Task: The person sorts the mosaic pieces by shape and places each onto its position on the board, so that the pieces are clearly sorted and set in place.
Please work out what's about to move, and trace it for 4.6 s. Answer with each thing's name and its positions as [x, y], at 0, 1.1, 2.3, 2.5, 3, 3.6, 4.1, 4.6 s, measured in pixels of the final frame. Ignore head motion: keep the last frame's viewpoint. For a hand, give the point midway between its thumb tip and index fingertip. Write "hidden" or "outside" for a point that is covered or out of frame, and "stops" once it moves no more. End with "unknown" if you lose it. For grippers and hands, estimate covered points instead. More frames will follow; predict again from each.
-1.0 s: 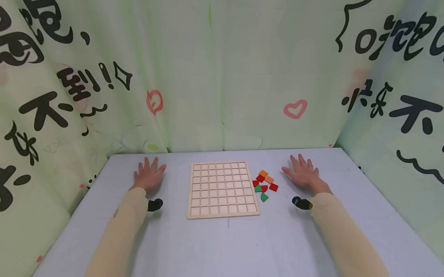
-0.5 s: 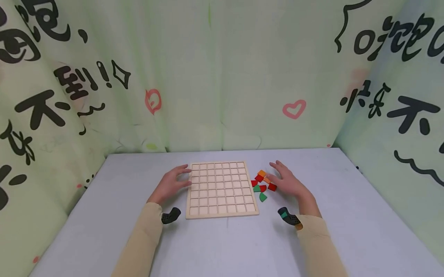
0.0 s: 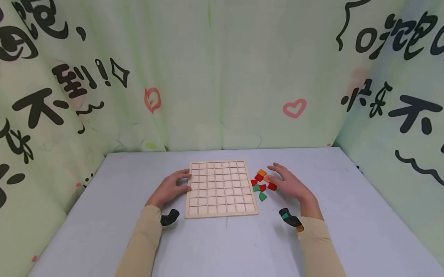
red square tile: [259, 178] [259, 176] [259, 172] [253, 168] [232, 168] [215, 176] [211, 177] [210, 178]
right hand: [273, 172] [264, 176] [262, 170] [257, 166] [236, 167] [219, 176] stops

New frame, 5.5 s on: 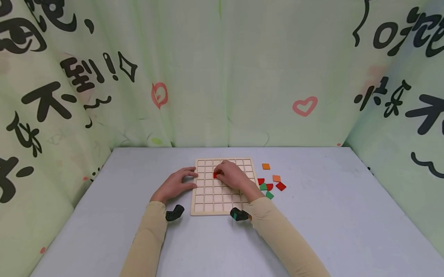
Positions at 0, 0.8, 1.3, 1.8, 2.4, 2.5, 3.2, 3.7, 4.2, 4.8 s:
right hand: [221, 173] [221, 174] [230, 169] [260, 173] [287, 176] [286, 177] [281, 177] [279, 175] [270, 165] [264, 166]

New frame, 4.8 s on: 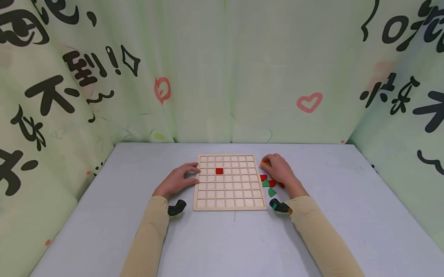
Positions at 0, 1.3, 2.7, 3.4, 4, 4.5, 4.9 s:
orange square tile: [266, 162] [230, 170] stops
right hand: [267, 162] [234, 170] [232, 170] [233, 170] [233, 170] [238, 167] [253, 166]

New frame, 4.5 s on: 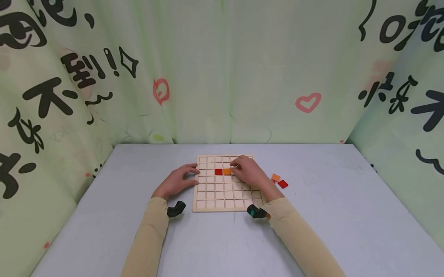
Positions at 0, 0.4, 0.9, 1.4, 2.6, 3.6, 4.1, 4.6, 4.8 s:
orange square tile: [276, 178] [276, 178] [276, 178] [276, 178] [275, 178] [275, 177] [272, 171] [258, 169] [252, 168]
right hand: [237, 167] [252, 166] [275, 170] [285, 177] [279, 176] [277, 175] [274, 171] [260, 169] [255, 167]

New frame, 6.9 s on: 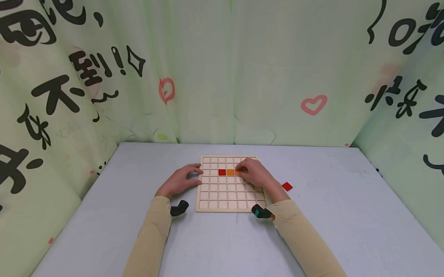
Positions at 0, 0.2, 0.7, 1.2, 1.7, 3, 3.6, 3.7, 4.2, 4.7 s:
right hand: [243, 171] [242, 171] [242, 170] [242, 171] [242, 171] [278, 172] [291, 180] stops

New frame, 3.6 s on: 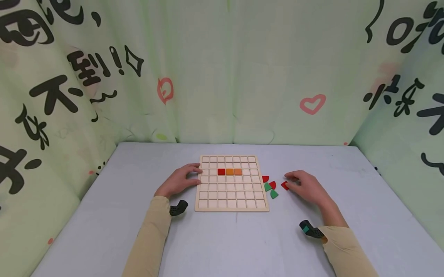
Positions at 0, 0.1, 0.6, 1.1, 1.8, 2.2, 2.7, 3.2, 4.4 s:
red square tile: [285, 185] [285, 185] [285, 184] [284, 182] [283, 180] [283, 181] [283, 181] [278, 179] [248, 171]
right hand: [290, 179] [289, 180] [286, 181] [286, 180] [286, 178] [285, 179] [286, 180] [282, 178] [252, 171]

